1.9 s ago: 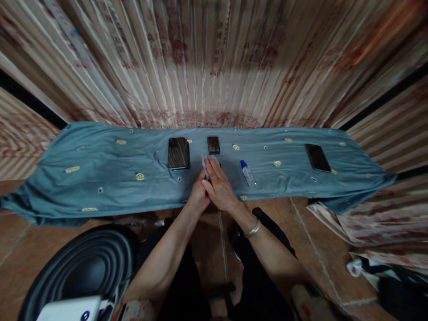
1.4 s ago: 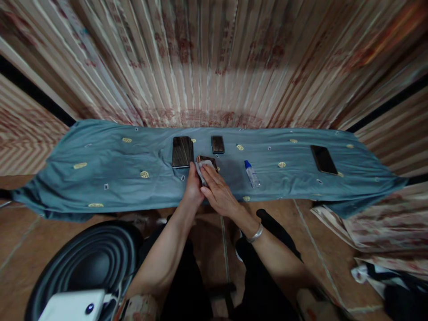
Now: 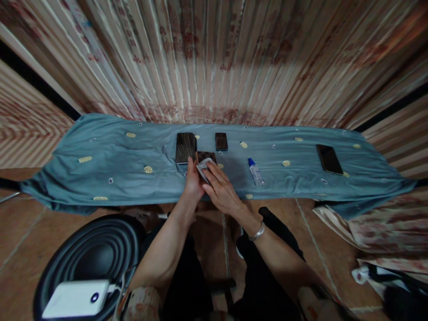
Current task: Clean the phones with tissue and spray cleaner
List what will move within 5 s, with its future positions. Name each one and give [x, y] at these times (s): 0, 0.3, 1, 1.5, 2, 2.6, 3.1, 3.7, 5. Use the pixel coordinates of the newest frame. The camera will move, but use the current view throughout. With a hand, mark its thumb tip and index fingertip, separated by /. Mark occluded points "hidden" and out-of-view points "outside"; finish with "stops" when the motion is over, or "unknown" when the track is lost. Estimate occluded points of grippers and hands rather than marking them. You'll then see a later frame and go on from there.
checkered brown flip phone: [206, 163] [205, 162] [205, 162] [207, 164] [210, 166] [211, 170] [215, 173] [216, 172] [202, 167]
white tissue: [205, 168] [207, 167] [214, 166] [209, 166] [207, 165] [209, 163] [214, 162] [218, 161] [213, 168]
left hand: [191, 158]/[205, 158] [189, 157]/[202, 152] [188, 156]/[201, 153] [191, 158]/[206, 154] [198, 162]/[209, 157] [208, 165]/[212, 161] [215, 168]/[219, 165] [213, 166]/[218, 165] [194, 160]/[202, 158]
right hand: [204, 185]/[200, 169] [206, 183]/[204, 169] [211, 180]/[211, 164] [206, 183]/[205, 166] [205, 183]/[205, 163] [207, 182]/[207, 160] [215, 174]/[214, 156] [221, 171]/[216, 157] [214, 176]/[212, 162]

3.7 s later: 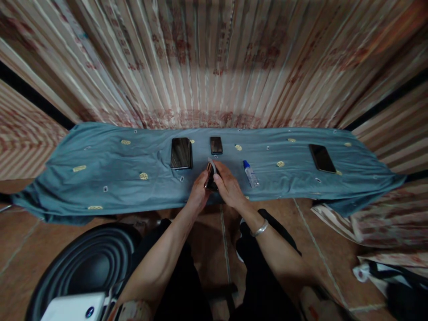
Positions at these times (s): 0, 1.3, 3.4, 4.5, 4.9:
checkered brown flip phone: [211, 177] [198, 172] [193, 175] [179, 170] [195, 168]
white tissue: [212, 165] [208, 172] [197, 187] [186, 183] [198, 177]
left hand: [208, 171]/[213, 169] [189, 166]/[197, 163] [191, 167]/[192, 164] [183, 170]/[175, 159] [196, 171]/[190, 160]
right hand: [215, 175]/[211, 161] [209, 180]/[207, 166] [199, 189]/[193, 181] [188, 183]/[182, 179] [201, 176]/[196, 173]

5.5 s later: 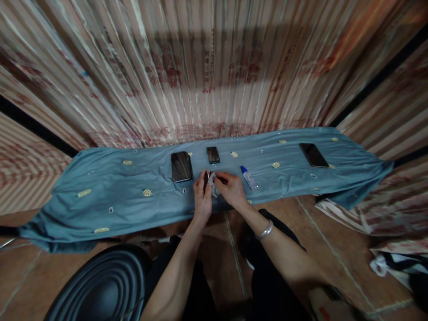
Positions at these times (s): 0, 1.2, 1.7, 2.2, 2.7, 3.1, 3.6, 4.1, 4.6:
checkered brown flip phone: [207, 181] [212, 192] [214, 189] [204, 187] [196, 183] [195, 182] [202, 183] stops
white tissue: [213, 183] [217, 182] [221, 178] [208, 176] [203, 181] [205, 188] [210, 185] [204, 187] [211, 188]
left hand: [209, 183]/[204, 173] [218, 201]/[206, 176] [209, 187]/[214, 181] [194, 181]/[202, 176] [187, 180]/[196, 172] [185, 180]/[194, 172] [194, 178]/[201, 171] [198, 178]/[203, 174] [195, 176]/[201, 173]
right hand: [214, 178]/[209, 177] [213, 178]/[212, 174] [217, 171]/[216, 175] [212, 180]/[208, 168] [207, 190]/[203, 176] [214, 192]/[203, 183] [219, 187]/[208, 180] [211, 194]/[199, 185] [220, 190]/[210, 184]

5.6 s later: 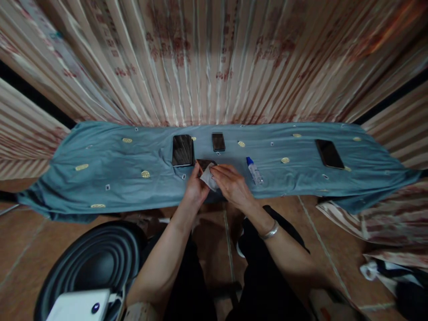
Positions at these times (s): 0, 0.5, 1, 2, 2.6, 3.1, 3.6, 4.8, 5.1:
checkered brown flip phone: [205, 169] [207, 169] [208, 169] [208, 173] [203, 166] [207, 165] [207, 165] [227, 186] [218, 176]
white tissue: [209, 177] [210, 178] [219, 175] [214, 179] [212, 181] [215, 179] [215, 181] [230, 172] [224, 170]
left hand: [199, 163]/[206, 161] [201, 163]/[208, 163] [199, 162]/[206, 167] [200, 165]/[205, 170] [207, 161]/[202, 160] [214, 167]/[208, 155] [215, 169]/[199, 153] [232, 190]/[216, 166] [212, 168]/[216, 166]
right hand: [213, 178]/[206, 170] [215, 177]/[207, 171] [223, 174]/[215, 167] [219, 177]/[210, 172] [216, 179]/[208, 173] [217, 177]/[212, 175] [217, 177]/[210, 173] [228, 165]/[223, 168] [225, 167]/[220, 164]

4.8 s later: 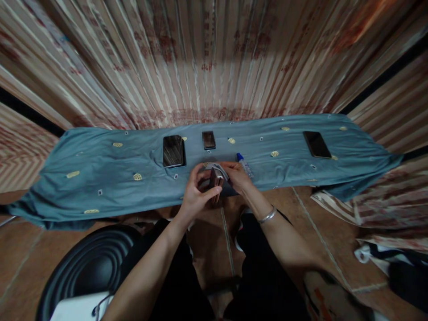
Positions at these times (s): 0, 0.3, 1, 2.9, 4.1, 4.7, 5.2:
checkered brown flip phone: [215, 184] [206, 174] [198, 170] [210, 164] [208, 172] [216, 181] [220, 191]
white tissue: [218, 169] [213, 168] [208, 175] [223, 170] [217, 167] [221, 168] [212, 172]
left hand: [219, 187]/[204, 165] [199, 166]/[204, 165] [194, 162]/[196, 164] [200, 156]/[207, 154] [197, 164]/[203, 163] [206, 171]/[216, 171] [217, 173]/[219, 174]
right hand: [215, 163]/[212, 166] [213, 165]/[209, 162] [213, 175]/[203, 168] [221, 163]/[220, 162] [215, 163]/[214, 162] [220, 167]/[216, 166] [214, 174]/[207, 171]

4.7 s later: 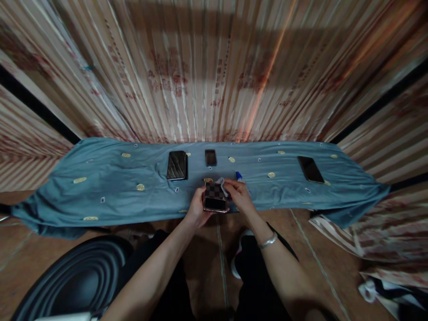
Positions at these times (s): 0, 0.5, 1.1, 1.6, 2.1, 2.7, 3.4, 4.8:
checkered brown flip phone: [216, 197] [220, 206] [209, 198] [202, 187] stops
white tissue: [221, 185] [213, 187] [207, 186] [202, 193] [206, 194] [201, 195] [206, 195] [199, 195]
left hand: [207, 187]/[217, 187] [217, 189]/[220, 190] [206, 187]/[211, 183] [196, 180]/[196, 174] [193, 177]/[195, 171] [192, 178]/[195, 174] [187, 177]/[193, 172] [193, 180]/[198, 179]
right hand: [221, 184]/[217, 183] [215, 189]/[208, 187] [209, 197]/[205, 181] [201, 212]/[195, 191] [209, 203]/[203, 190] [206, 202]/[199, 193] [211, 198]/[203, 192] [203, 203]/[195, 192]

